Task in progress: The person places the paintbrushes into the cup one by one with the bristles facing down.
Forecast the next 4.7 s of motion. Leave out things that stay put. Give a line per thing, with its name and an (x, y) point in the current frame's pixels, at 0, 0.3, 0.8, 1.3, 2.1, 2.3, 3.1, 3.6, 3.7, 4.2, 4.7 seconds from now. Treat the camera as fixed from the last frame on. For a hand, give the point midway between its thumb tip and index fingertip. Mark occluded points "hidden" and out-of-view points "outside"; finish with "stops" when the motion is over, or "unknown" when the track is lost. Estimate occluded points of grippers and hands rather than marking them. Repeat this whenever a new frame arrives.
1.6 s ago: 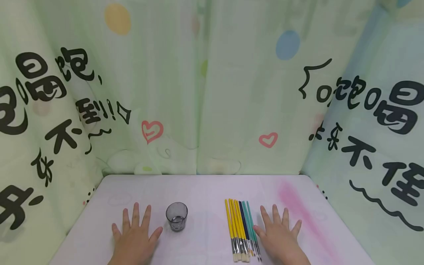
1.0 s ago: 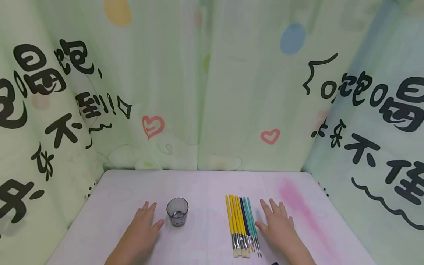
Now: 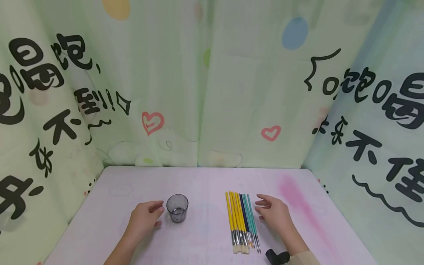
thin teal paintbrush: (254, 222) (254, 222) (254, 222) (254, 222) (254, 222) (255, 222) (253, 215) (240, 205) (237, 204) (220, 197) (202, 187)
right hand: (261, 199) (259, 199) (257, 202) (255, 203) (255, 203) (255, 203) (255, 191) (242, 183) (239, 182) (224, 177) (209, 170)

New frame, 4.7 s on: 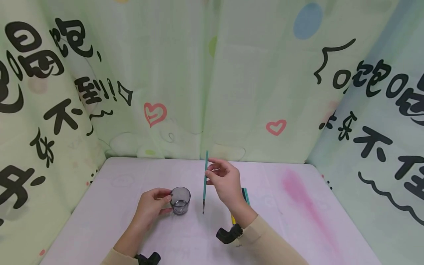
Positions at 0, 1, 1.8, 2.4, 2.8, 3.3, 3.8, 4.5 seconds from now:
thin teal paintbrush: (205, 182) (185, 173) (175, 184) (174, 184) (166, 185) stops
right hand: (212, 165) (192, 159) (181, 170) (179, 170) (182, 170) (193, 169) (206, 171) (228, 174)

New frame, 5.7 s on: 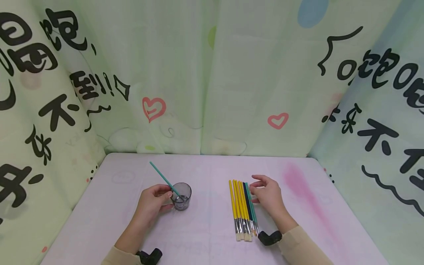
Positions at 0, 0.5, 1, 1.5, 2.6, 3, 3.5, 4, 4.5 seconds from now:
thin teal paintbrush: (253, 211) (253, 211) (253, 211) (253, 210) (255, 208) (254, 207) (249, 200) (237, 191) (220, 186)
right hand: (255, 180) (255, 188) (255, 192) (256, 193) (257, 192) (255, 190) (251, 181) (241, 173) (228, 167)

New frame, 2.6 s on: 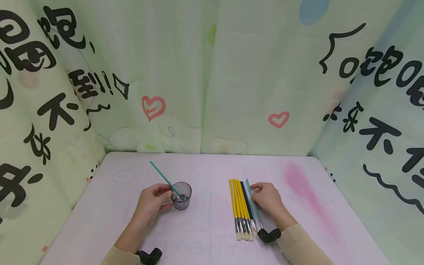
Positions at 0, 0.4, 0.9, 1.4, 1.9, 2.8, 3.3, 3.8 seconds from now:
thin teal paintbrush: (256, 208) (255, 206) (249, 199) (237, 190) (221, 185) (202, 169) (193, 163) (187, 170)
right hand: (257, 191) (256, 189) (251, 181) (241, 172) (228, 166) (211, 154) (202, 150) (193, 157)

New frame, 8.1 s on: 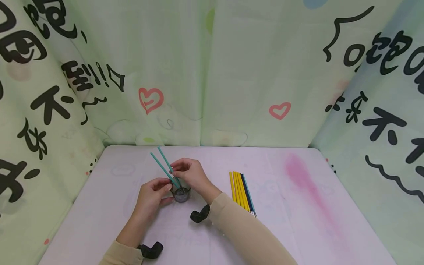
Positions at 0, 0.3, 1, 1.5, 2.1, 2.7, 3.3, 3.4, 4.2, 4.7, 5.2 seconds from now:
thin teal paintbrush: (250, 200) (250, 200) (250, 200) (250, 200) (250, 200) (250, 200) (250, 202) (250, 201) (250, 192) (240, 174) (217, 159)
right hand: (178, 169) (181, 167) (206, 163) (226, 168) (247, 174) (253, 184) (254, 184) (254, 184) (253, 178) (246, 159) (225, 148)

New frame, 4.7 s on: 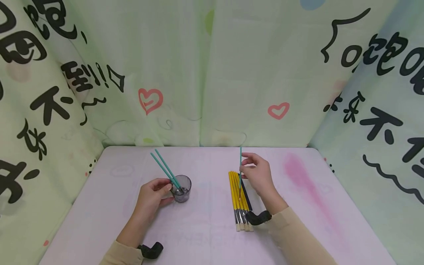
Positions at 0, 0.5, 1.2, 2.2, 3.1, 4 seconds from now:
thin teal paintbrush: (240, 173) (218, 159) (189, 157) (179, 170) (173, 171) (173, 171)
right hand: (245, 159) (225, 148) (196, 146) (184, 162) (195, 161) (222, 165)

